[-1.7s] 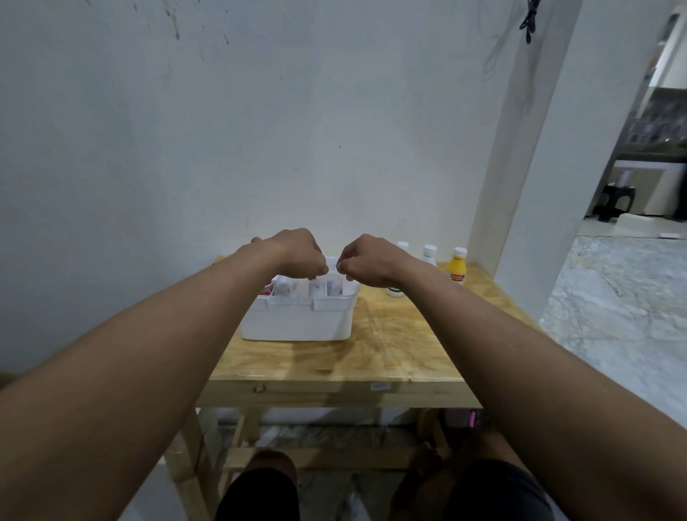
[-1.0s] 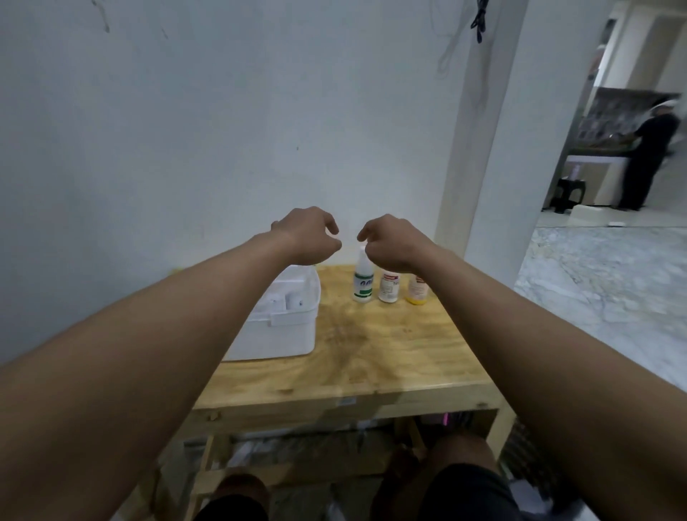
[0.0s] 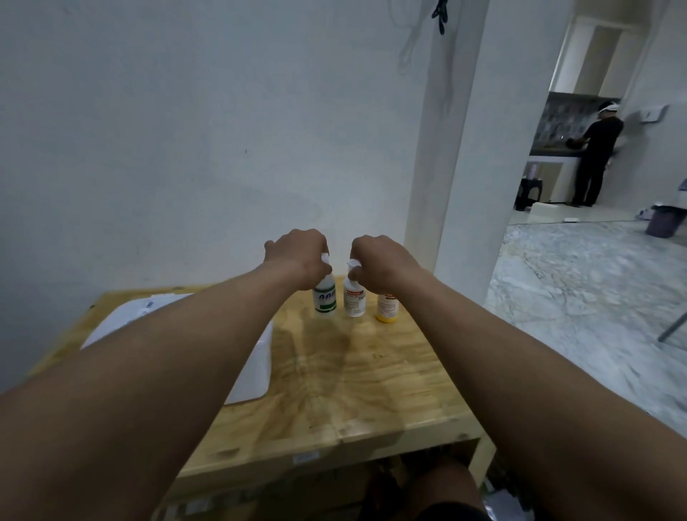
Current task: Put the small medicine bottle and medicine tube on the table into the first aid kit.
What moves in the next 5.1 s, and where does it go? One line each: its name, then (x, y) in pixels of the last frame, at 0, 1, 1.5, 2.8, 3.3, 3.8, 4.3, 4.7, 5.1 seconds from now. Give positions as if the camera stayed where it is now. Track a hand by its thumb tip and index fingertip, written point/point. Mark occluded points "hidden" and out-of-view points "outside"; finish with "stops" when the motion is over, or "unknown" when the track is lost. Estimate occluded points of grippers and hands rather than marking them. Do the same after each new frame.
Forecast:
white bottle with green label: (324, 289) (206, 288) (212, 316) stops
white bottle with red label: (354, 291) (239, 265) (235, 294) (251, 312) stops
yellow bottle with white cap: (388, 304) (388, 304) (388, 304) (388, 304) (388, 304) (388, 317) (378, 317) (311, 297) (221, 285)
left hand: (328, 263)/(325, 253) (211, 254)/(212, 239) (216, 280)/(221, 267) (197, 284)/(203, 273) (190, 341)/(180, 319) (207, 359)/(178, 322) (206, 360)/(182, 325) (199, 366)/(179, 326) (199, 370)/(179, 327)
right hand: (353, 269)/(356, 258) (251, 231)/(257, 218) (241, 263)/(244, 251) (270, 274)/(261, 272) (345, 277)/(339, 263) (382, 287)/(380, 276) (376, 282)/(376, 270) (314, 256)/(317, 243) (238, 235)/(236, 226)

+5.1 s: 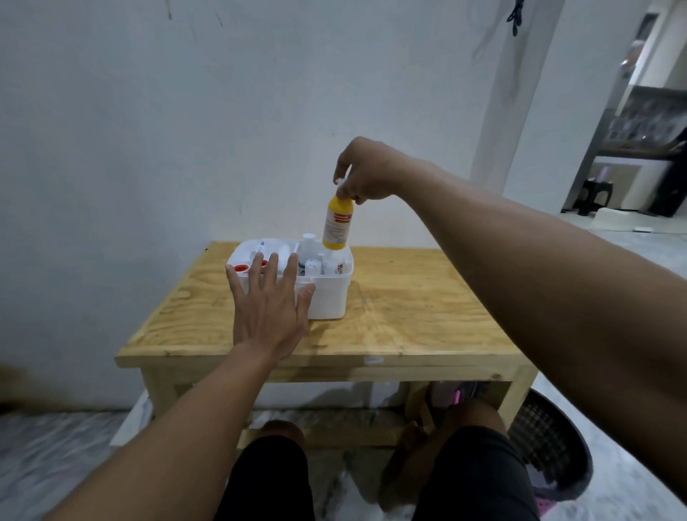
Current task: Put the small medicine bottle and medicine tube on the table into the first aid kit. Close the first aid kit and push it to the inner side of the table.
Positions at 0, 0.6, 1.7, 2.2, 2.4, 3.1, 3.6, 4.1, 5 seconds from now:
yellow bottle with white cap: (338, 218) (323, 250) (321, 260) (321, 260) (321, 260) (321, 260) (321, 260) hidden hidden
left hand: (309, 282)/(291, 256) (310, 282)/(292, 257) (294, 237)/(284, 215) (279, 211)/(263, 211) (264, 224)/(258, 243) (247, 210)/(254, 220) (228, 174)/(248, 201) (238, 207)/(246, 230) (283, 269)/(267, 239)
right hand: (342, 191)/(339, 185) (325, 232)/(320, 228) (325, 211)/(332, 216) (331, 214)/(344, 225) (337, 229)/(340, 246) (343, 215)/(342, 225) (358, 173)/(345, 204) (334, 219)/(342, 232) (309, 258)/(326, 234)

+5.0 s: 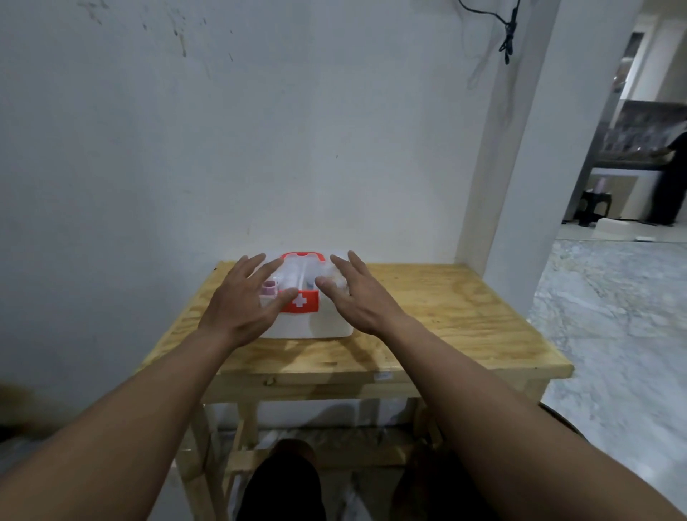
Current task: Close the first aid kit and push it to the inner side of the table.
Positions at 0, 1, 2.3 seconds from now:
white first aid kit with clear lid: (302, 300) (299, 300) (356, 244)
left hand: (294, 288)/(277, 259) (292, 315)/(270, 258) (347, 266)/(319, 221)
right hand: (319, 277)/(333, 253) (317, 312)/(338, 258) (374, 270)/(393, 221)

